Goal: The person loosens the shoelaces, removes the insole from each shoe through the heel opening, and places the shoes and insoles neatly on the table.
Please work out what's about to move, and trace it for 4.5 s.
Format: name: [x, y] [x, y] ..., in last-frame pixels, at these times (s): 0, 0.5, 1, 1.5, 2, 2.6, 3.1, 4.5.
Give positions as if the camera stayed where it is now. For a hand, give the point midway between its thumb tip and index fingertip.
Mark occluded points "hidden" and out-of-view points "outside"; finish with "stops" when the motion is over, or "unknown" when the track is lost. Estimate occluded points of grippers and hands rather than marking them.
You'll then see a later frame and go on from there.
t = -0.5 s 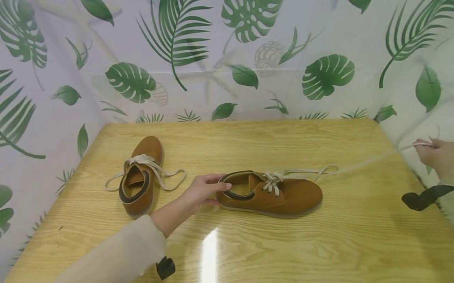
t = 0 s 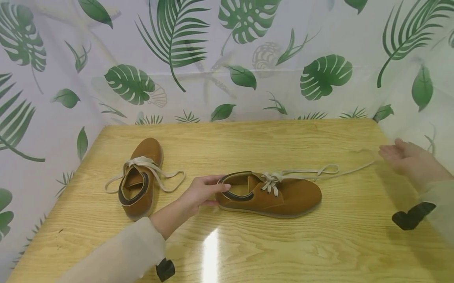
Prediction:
cream shoelace: [319, 171] [319, 171] [319, 171] [319, 171] [290, 169] [301, 169] [306, 168] [304, 173]

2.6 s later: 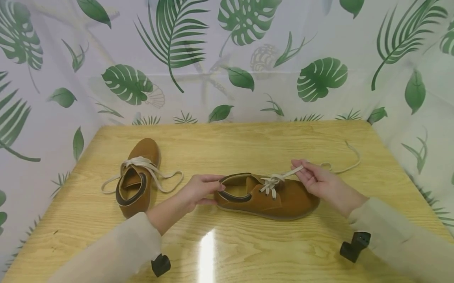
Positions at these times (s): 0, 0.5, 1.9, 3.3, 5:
cream shoelace: [298, 169] [303, 168] [300, 173] [301, 168] [319, 157]
right hand: [300, 158] [312, 155] [309, 165] [281, 172] [369, 119]

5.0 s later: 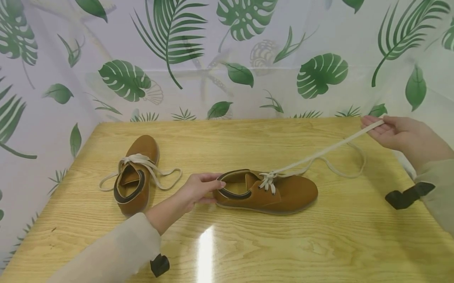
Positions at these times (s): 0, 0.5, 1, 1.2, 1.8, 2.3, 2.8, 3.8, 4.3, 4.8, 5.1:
cream shoelace: [319, 155] [320, 161] [308, 169] [308, 169] [308, 169] [316, 164] [314, 163] [294, 175] [298, 175] [293, 170] [293, 166]
right hand: [369, 116] [356, 137] [312, 146] [308, 154] [280, 173] [274, 170] [274, 169] [296, 170] [302, 177] [295, 154] [296, 146]

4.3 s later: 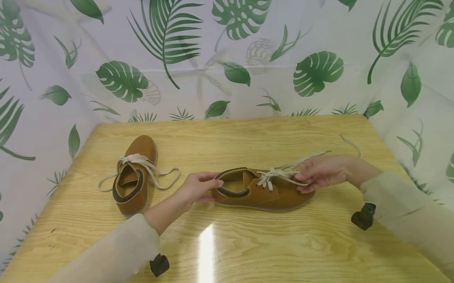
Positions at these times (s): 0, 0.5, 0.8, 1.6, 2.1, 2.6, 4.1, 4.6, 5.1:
cream shoelace: [291, 171] [287, 167] [287, 163] [298, 159] [317, 160] hidden [310, 166] stops
right hand: [299, 174] [292, 152] [293, 144] [314, 134] [349, 125] unknown

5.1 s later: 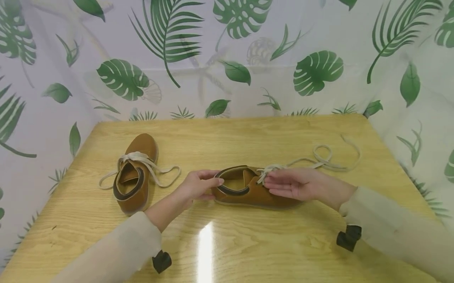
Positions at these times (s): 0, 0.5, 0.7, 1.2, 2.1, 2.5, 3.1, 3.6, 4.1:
cream shoelace: [315, 163] [313, 161] [312, 161] [310, 162] [304, 163] [305, 163] [303, 163] [302, 163] [299, 164]
right hand: [274, 170] [265, 176] [266, 176] [271, 170] [273, 166] [269, 165] [273, 158] [265, 163] [268, 159]

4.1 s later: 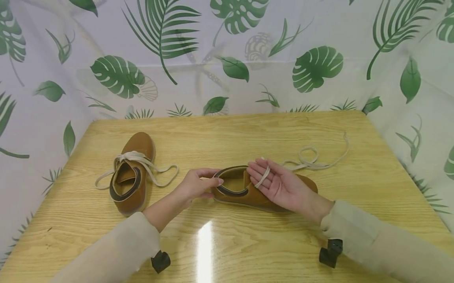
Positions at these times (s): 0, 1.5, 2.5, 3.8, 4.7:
cream shoelace: [300, 164] [288, 159] [295, 155] hidden [297, 175]
right hand: [267, 157] [301, 137] [324, 125] unknown

